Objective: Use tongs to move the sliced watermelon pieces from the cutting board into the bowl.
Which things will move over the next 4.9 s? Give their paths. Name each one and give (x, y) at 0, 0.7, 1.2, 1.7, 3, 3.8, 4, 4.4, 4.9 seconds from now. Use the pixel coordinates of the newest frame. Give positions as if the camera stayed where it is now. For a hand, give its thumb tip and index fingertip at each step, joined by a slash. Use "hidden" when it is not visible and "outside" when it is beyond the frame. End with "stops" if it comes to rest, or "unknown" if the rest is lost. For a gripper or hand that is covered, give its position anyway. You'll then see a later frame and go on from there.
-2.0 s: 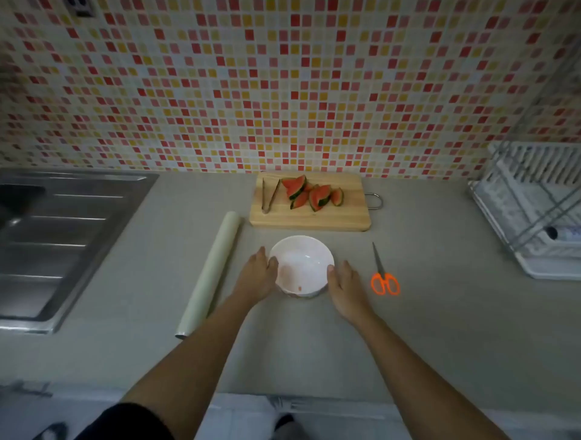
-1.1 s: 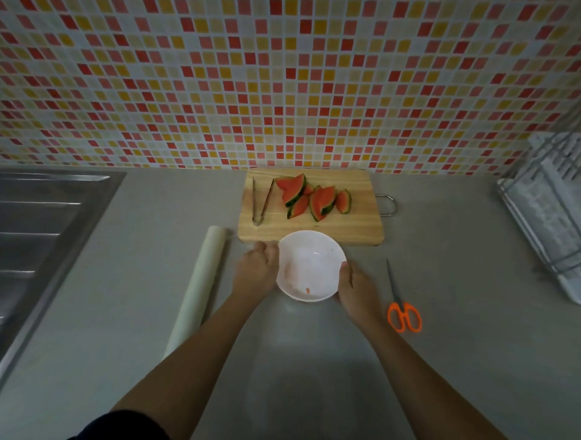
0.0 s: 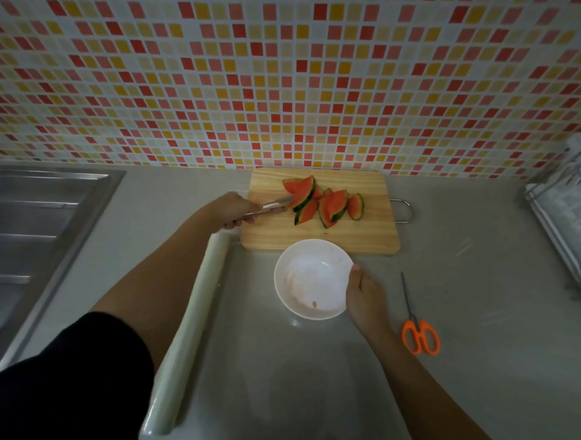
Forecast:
metal tongs: (269, 208) (280, 203) (286, 267) (282, 214) (287, 268) (276, 184) (273, 203) (280, 203) (283, 232)
watermelon slice: (303, 193) (307, 183) (317, 282) (309, 286) stops
watermelon slice: (306, 212) (306, 212) (306, 212) (306, 212) (311, 272) stops
long watermelon slice: (291, 185) (291, 185) (291, 185) (291, 185) (291, 185) (300, 193) (302, 202) (303, 201) (319, 227)
left hand: (260, 206)/(253, 221) (270, 208)/(270, 215) (274, 258)/(267, 261) (279, 217)/(266, 220) (283, 267)/(277, 261) (268, 185)/(263, 187) (262, 204)/(262, 196) (270, 204)/(271, 197) (272, 237)/(280, 232)

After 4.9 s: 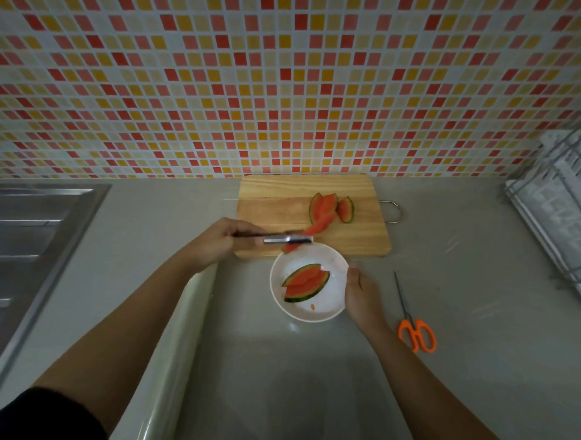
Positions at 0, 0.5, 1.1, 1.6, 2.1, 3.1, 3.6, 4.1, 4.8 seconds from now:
metal tongs: (275, 238) (285, 250) (314, 214) (287, 265) (289, 208) (299, 207) (281, 264) (292, 222) (335, 208)
long watermelon slice: (310, 231) (314, 296) stops
watermelon slice: (328, 206) (328, 206) (330, 206) (317, 263) (310, 278) stops
watermelon slice: (315, 208) (315, 208) (315, 208) (315, 208) (315, 208) (310, 208) (318, 261) (312, 266) (312, 266)
left hand: (264, 244)/(272, 239) (276, 254)/(279, 247) (300, 220)/(297, 228) (260, 260)/(268, 262) (280, 205)/(261, 218) (286, 209)/(279, 216) (273, 268)/(280, 260) (288, 226)/(285, 222) (324, 214)/(321, 214)

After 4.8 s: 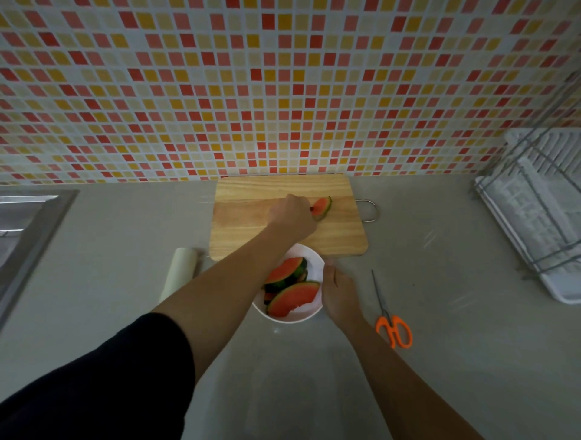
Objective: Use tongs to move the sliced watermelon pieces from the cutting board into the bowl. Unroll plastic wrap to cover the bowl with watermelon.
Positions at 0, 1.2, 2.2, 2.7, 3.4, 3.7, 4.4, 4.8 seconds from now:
white bowl: (290, 284) (286, 282) (288, 281) (287, 283) (287, 282) (285, 285) (289, 339) (288, 335)
metal tongs: (311, 209) (273, 221) (248, 254) (240, 204) (240, 203) (234, 218) stops
roll of plastic wrap: (181, 270) (181, 270) (181, 270) (181, 270) (181, 270) (181, 270) (181, 270) (161, 343)
small watermelon slice: (321, 208) (294, 213) (283, 276) stops
left hand: (300, 216)/(298, 215) (252, 227)/(259, 228) (233, 233)/(226, 240) (236, 214)/(232, 222) (239, 221)/(237, 235) (246, 251)/(246, 274) (240, 297)/(237, 325) (165, 294)/(151, 304)
right hand: (326, 264)/(317, 281) (329, 260)/(315, 278) (331, 260)/(317, 275) (329, 261)/(315, 278) (329, 259)/(317, 283) (326, 258)/(314, 281) (333, 303)/(322, 319) (332, 302)/(321, 324)

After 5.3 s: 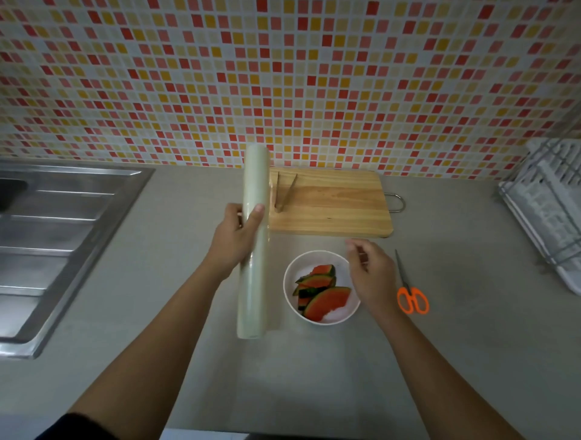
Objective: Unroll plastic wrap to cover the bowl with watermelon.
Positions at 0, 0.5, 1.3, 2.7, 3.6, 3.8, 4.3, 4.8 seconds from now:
roll of plastic wrap: (254, 240) (293, 210) (300, 199) (319, 211) (326, 241) (332, 250) (338, 265) (336, 277)
left hand: (260, 205)/(252, 213) (297, 175)/(289, 186) (300, 160)/(293, 168) (317, 182)/(321, 185) (332, 209)/(323, 211) (338, 218)/(327, 229) (346, 232)/(335, 244) (343, 245)/(334, 256)
right hand: (352, 245)/(346, 241) (311, 270)/(311, 266) (326, 261)/(325, 264) (344, 281)/(342, 279) (364, 248)/(363, 243) (353, 231)/(349, 236) (359, 229)/(356, 234) (364, 208)/(359, 215)

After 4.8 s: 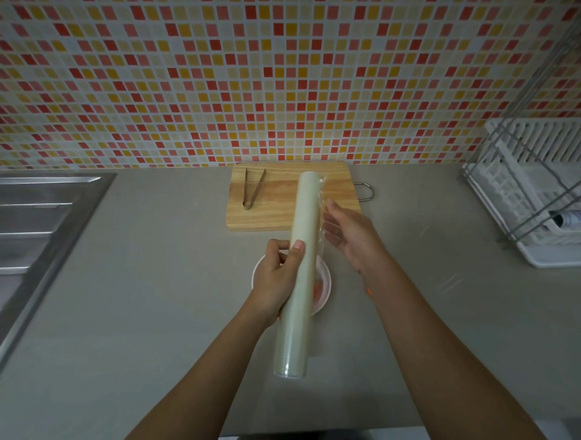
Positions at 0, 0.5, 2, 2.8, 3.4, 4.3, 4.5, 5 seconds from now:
roll of plastic wrap: (300, 272) (298, 273) (296, 252) (298, 277) (288, 275) (289, 276) (295, 277) (297, 275)
left hand: (304, 239)/(298, 251) (299, 242)/(295, 253) (285, 216)/(293, 234) (303, 232)/(291, 250) (302, 254)/(281, 251) (301, 255)/(278, 251) (309, 257)/(280, 247) (314, 254)/(292, 239)
right hand: (326, 201)/(322, 208) (326, 192)/(326, 197) (329, 226)/(320, 248) (332, 258)/(329, 276) (324, 257)/(322, 267) (341, 248)/(311, 257) (325, 254)/(307, 262) (325, 261)/(313, 267)

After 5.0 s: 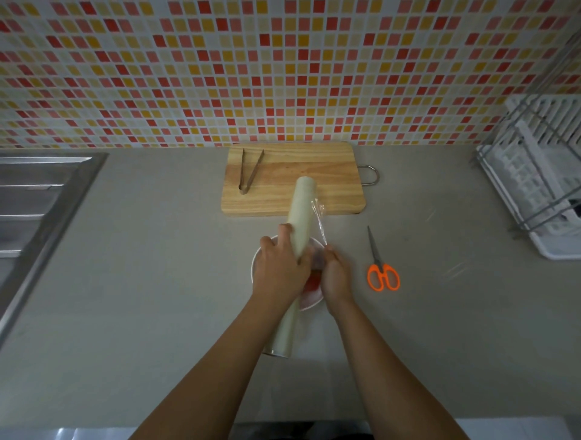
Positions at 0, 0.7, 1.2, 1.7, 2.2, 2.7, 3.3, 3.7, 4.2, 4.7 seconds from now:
white bowl: (307, 275) (309, 272) (309, 272) (309, 272) (306, 272) (304, 272) (294, 273) (293, 272) (298, 267) (303, 260)
roll of plastic wrap: (292, 265) (289, 270) (285, 270) (284, 270) (284, 270) (283, 270) (269, 270) (241, 274) (233, 263) (226, 259)
left hand: (311, 243)/(288, 227) (304, 244)/(281, 235) (300, 243)/(276, 234) (302, 242)/(277, 233) (303, 248)/(274, 243) (298, 250)/(273, 245) (286, 262)/(258, 235) (235, 253)/(232, 245) (245, 268)/(231, 263) (238, 261)/(229, 265)
right hand: (324, 249)/(310, 256) (322, 203)/(310, 222) (325, 205)/(324, 208) (324, 228)/(311, 227) (326, 249)/(313, 244) (330, 252)/(313, 260) (330, 251)/(315, 262) (332, 249)/(318, 256) (338, 247)/(324, 255) (342, 239)/(330, 245)

